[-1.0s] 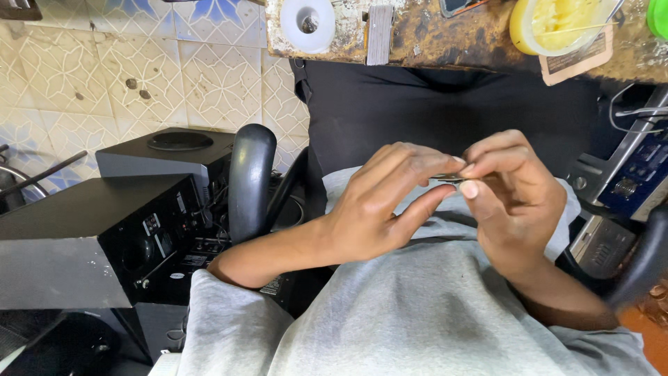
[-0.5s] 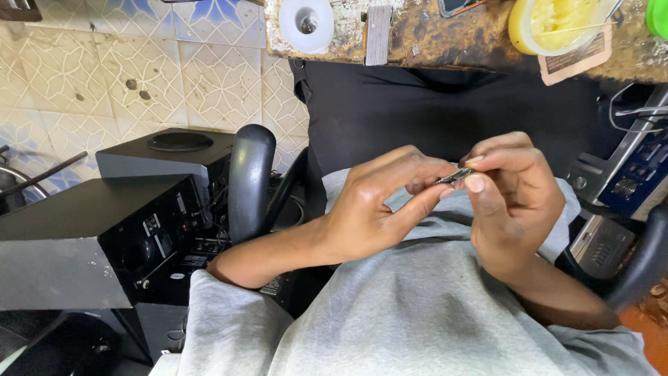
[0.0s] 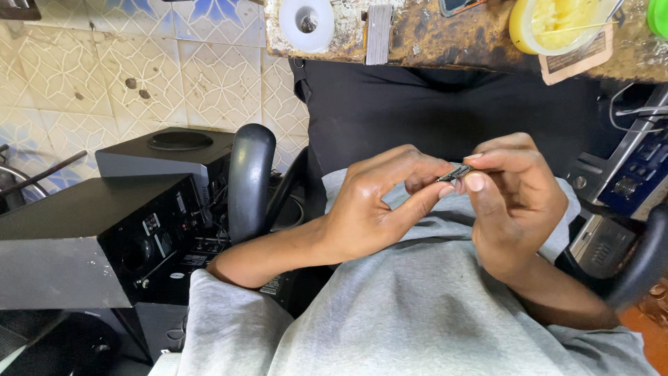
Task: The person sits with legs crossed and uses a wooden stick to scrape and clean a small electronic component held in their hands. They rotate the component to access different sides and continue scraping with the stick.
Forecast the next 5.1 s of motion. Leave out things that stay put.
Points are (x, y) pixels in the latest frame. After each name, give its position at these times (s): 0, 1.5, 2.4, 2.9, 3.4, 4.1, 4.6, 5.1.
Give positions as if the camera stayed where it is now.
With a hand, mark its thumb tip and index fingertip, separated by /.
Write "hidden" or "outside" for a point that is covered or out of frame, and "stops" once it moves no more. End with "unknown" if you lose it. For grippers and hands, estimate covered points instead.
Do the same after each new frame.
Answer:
small dark circuit board: (454, 173) (449, 172) (446, 169) (452, 177) (446, 193) (433, 198) (432, 200) (427, 203)
thin wooden stick: hidden hidden (497, 184) (491, 187) (482, 193) hidden hidden hidden
left hand: (446, 189)/(453, 177) (440, 185)/(442, 181) (437, 175)/(436, 191) (440, 189)/(445, 192) (441, 197)/(447, 193) (434, 196)/(422, 201) (432, 199)/(419, 204) (436, 203)/(429, 206)
right hand: (475, 171)/(475, 164) (469, 170)/(467, 161) (465, 164)/(464, 157) (464, 177)/(472, 158) (462, 191)/(461, 182) (450, 200)/(446, 188) (442, 200)/(445, 191) (445, 202)/(447, 196)

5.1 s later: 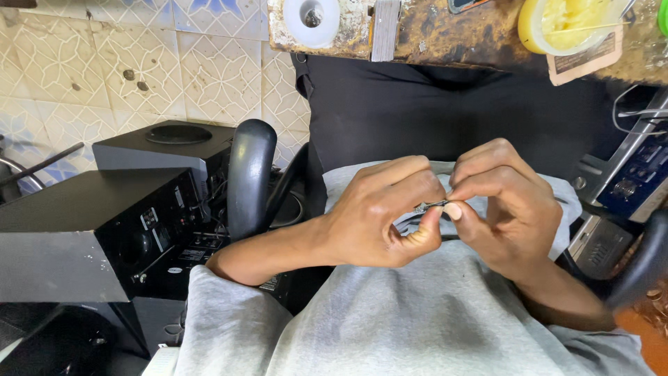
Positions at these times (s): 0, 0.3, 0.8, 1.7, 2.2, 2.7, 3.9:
thin wooden stick: hidden (456, 221) (446, 225) stops
left hand: (442, 205)/(434, 207) (447, 209)/(438, 211) (438, 207)/(429, 212) (435, 211)/(426, 221) (431, 209)/(428, 214) (433, 210)/(425, 216) (436, 211)/(432, 215)

